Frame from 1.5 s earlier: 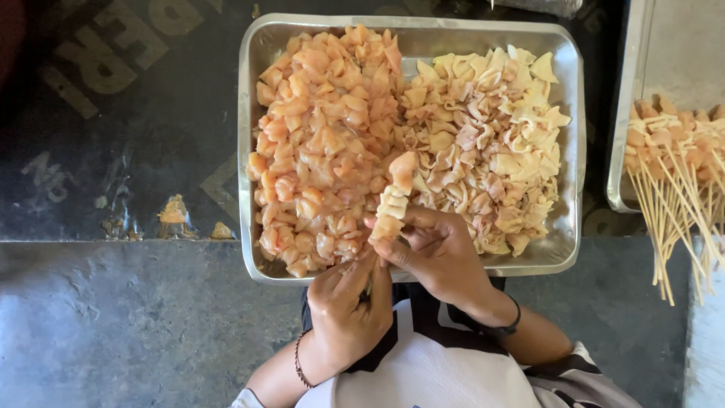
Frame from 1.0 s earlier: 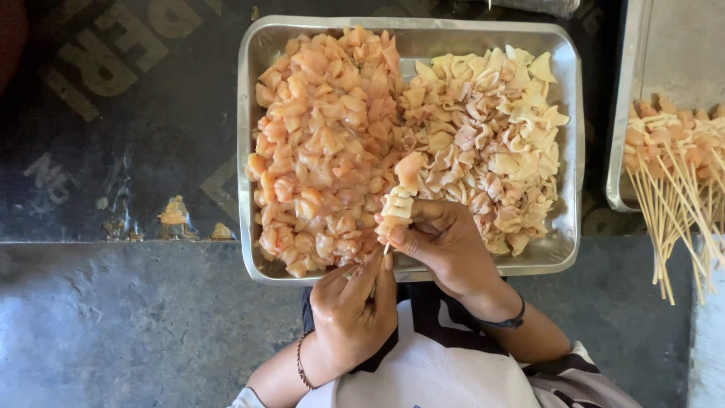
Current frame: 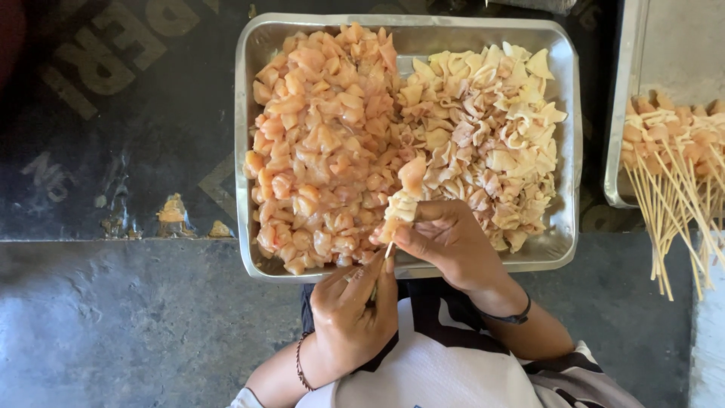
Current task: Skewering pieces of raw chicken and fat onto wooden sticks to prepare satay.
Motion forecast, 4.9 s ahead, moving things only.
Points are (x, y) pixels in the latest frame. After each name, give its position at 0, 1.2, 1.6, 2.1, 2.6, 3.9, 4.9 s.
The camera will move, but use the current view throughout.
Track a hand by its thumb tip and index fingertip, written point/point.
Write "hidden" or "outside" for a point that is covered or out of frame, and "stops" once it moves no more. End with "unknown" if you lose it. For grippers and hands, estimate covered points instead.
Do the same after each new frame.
assembled chicken and fat skewer: (398, 220) (405, 222) (403, 222) (400, 223) (398, 222) (345, 177) outside
left hand: (388, 260)/(387, 248) (391, 263)/(392, 248) (389, 262)/(392, 249) (388, 262)/(388, 247) (386, 262)/(386, 251) (351, 218)/(348, 206) (396, 237)/(339, 181)
right hand: (401, 238)/(385, 226) (424, 190)/(421, 170) (425, 191)/(420, 168) (427, 191)/(417, 161) (421, 200)/(409, 179) (377, 275)/(371, 249) outside

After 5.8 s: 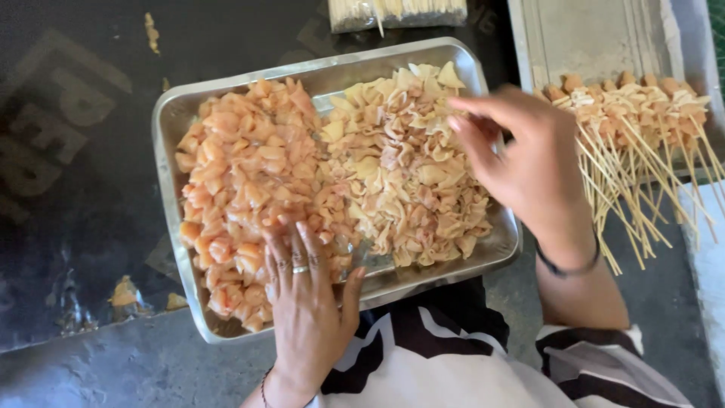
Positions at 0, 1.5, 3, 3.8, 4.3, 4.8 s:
wooden skewer stick: hidden (341, 284) (367, 279) stops
raw chicken piece: hidden hidden (406, 234) (390, 240) (393, 235) (397, 234)
left hand: (360, 269)/(298, 225) (309, 299)/(309, 282) (333, 319)/(334, 314) (336, 323)/(333, 313) (340, 313)/(345, 317) (342, 315)/(346, 318)
right hand: (454, 118)/(453, 107) (407, 259)/(404, 263) (408, 245)/(400, 238) (391, 249)/(384, 238) (401, 246)/(396, 248) (400, 233)/(395, 234)

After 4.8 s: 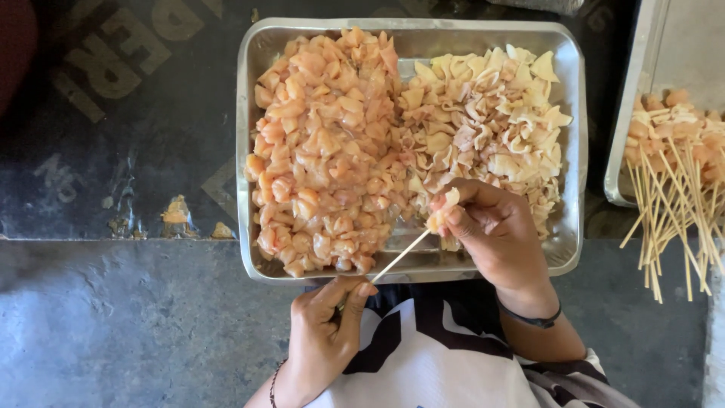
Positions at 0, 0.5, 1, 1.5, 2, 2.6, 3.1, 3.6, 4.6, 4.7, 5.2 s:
raw chicken piece: (443, 212) (434, 213) (444, 212) (434, 214) (437, 214) (428, 222) (429, 220) (432, 224) (415, 234) (415, 237) (414, 227)
left hand: (366, 284)/(369, 287) (368, 283)/(373, 288) (371, 279)/(378, 284) (372, 281)/(377, 282) (374, 286)/(379, 287) (375, 285)/(384, 297) (376, 281)/(384, 292) (377, 279)/(386, 289) (380, 282)/(392, 310) stops
right hand: (447, 211)/(439, 211) (427, 224)/(422, 213) (455, 216)/(446, 214) (444, 219)/(443, 206) (443, 221)/(441, 208) (432, 231)/(414, 213) (439, 215)/(427, 223) (443, 219)/(425, 222) (424, 236)/(412, 231) (424, 232)/(414, 234) (412, 238)/(404, 238)

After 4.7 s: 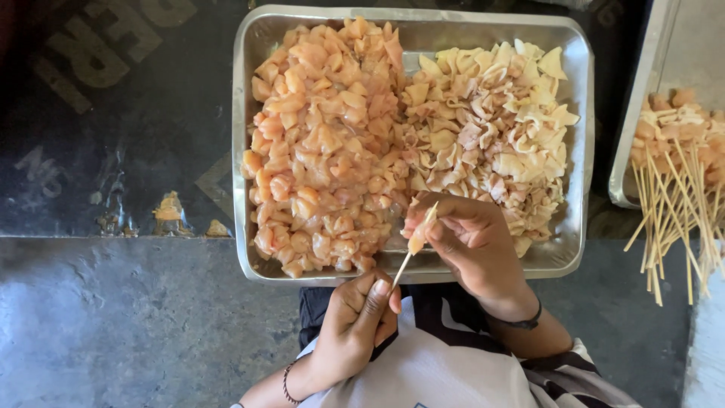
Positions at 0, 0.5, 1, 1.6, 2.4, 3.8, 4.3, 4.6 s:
wooden skewer stick: (409, 255) (410, 249) (411, 248) (411, 248) (401, 235) (394, 214) (397, 206) (400, 205)
raw chicken piece: (420, 233) (419, 224) (419, 223) (416, 233) (397, 235) (391, 223) (395, 212) (397, 210)
left hand: (383, 282)/(394, 308) (384, 277)/(394, 306) (387, 275)/(396, 302) (387, 273)/(397, 303) (377, 270)/(387, 300) (374, 263)/(389, 281) (375, 252)/(389, 271) (375, 250)/(389, 269)
right hand: (430, 229)/(418, 230) (417, 235)/(408, 234) (417, 231)/(404, 235) (434, 209)/(411, 225) (404, 242)/(387, 240) (469, 143)/(477, 134) (434, 168)/(448, 156) (444, 161)/(457, 151)

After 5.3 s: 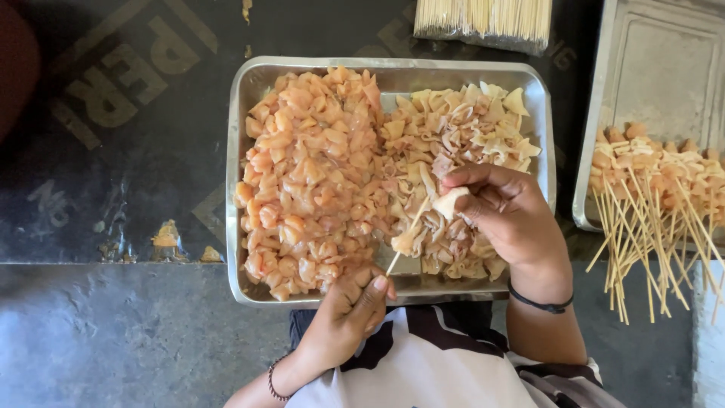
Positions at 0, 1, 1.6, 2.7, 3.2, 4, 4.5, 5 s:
wooden skewer stick: (407, 238) (411, 239) (417, 244) (414, 247) (413, 248) (408, 247) (405, 249) (416, 256)
raw chicken piece: (404, 241) (408, 246) (413, 250) (411, 249) (411, 249) (406, 249) (403, 251) (413, 260)
pale chicken fat piece: (450, 203) (459, 198) (465, 184) (440, 203) (439, 209) (430, 215) (427, 210) (439, 216)
left hand: (382, 278)/(390, 300) (382, 284)/(390, 305) (388, 286)/(395, 310) (392, 290)/(396, 307) (393, 290)/(397, 307) (392, 291)/(396, 308) (387, 293)/(392, 310) (393, 299)/(397, 314)
right hand: (457, 202)/(450, 183) (460, 200)/(456, 190) (460, 185)/(453, 176) (438, 209)/(431, 196) (432, 207)/(431, 191) (421, 215)/(416, 202) (442, 216)/(436, 205) (451, 208)/(442, 202)

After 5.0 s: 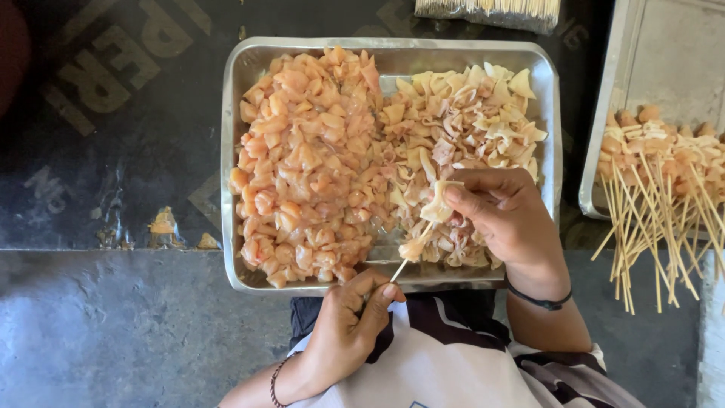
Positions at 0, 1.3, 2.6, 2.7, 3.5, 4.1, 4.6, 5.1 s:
pale chicken fat piece: (439, 203) (439, 208) (435, 221) (431, 217) (429, 223) (429, 208) (429, 218) (427, 221)
right hand: (451, 194)/(442, 188) (453, 189)/(440, 185) (456, 213)/(434, 203) (457, 213)/(433, 198) (447, 221)/(434, 211) (453, 210)/(429, 191) (444, 220)/(436, 197) (446, 213)/(434, 204)

